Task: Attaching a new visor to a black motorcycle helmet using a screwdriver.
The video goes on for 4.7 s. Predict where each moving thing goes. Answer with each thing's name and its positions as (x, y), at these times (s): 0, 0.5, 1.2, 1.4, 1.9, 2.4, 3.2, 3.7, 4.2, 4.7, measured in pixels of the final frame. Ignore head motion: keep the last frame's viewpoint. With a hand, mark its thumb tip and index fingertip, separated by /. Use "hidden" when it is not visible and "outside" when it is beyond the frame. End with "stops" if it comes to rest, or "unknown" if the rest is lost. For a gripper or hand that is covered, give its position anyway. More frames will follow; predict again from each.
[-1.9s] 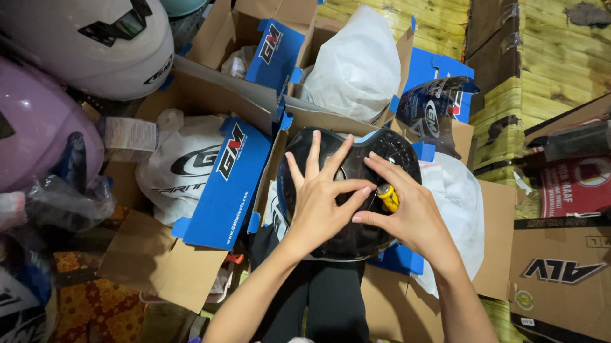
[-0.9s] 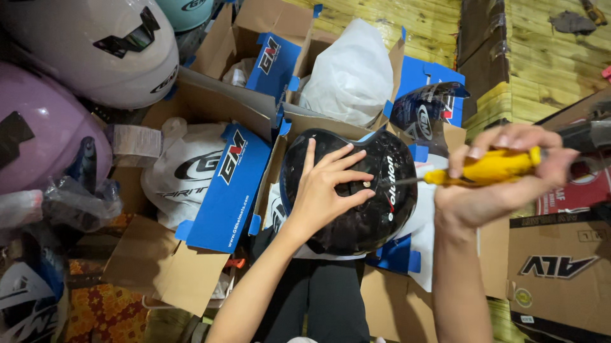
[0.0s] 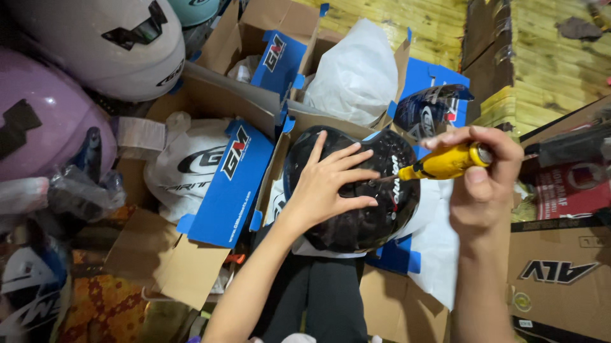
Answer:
right hand: (477, 175)/(473, 144) (468, 184)/(448, 174) (450, 140)/(478, 154) (466, 168)/(446, 131) (455, 164)/(444, 150) (467, 146)/(438, 117) (446, 162)/(455, 118) (446, 164)/(446, 126) (448, 165)/(434, 137) (448, 175)/(431, 149)

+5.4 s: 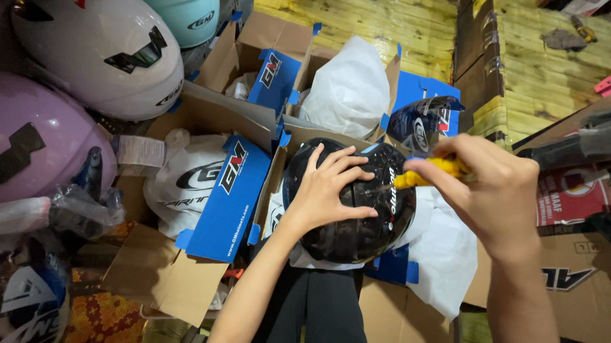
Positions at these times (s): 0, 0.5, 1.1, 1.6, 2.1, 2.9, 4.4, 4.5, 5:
yellow-handled screwdriver: (426, 173) (421, 168) (418, 174) (416, 171) (418, 168) (429, 166) (421, 171) (428, 164) (445, 179)
right hand: (410, 173)/(435, 160) (429, 178)/(425, 147) (423, 187)/(415, 153) (429, 181)/(409, 141) (438, 175)/(415, 143) (424, 181)/(434, 152) (420, 193)/(429, 158) (415, 175)/(444, 150) (430, 156)/(484, 178)

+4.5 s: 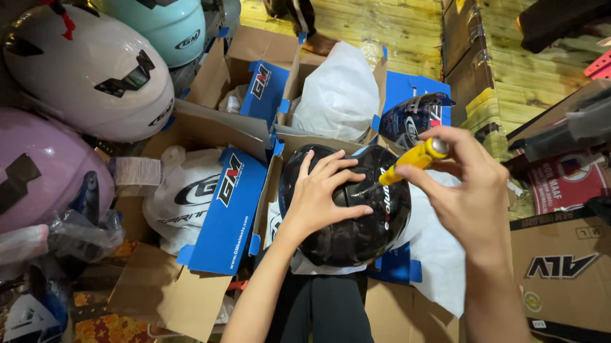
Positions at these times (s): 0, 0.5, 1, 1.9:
yellow-handled screwdriver: (410, 162) (429, 176) (493, 167) (443, 217)
right hand: (398, 174)/(424, 147) (413, 154)/(467, 171) (511, 157)/(546, 169) (435, 230)/(451, 226)

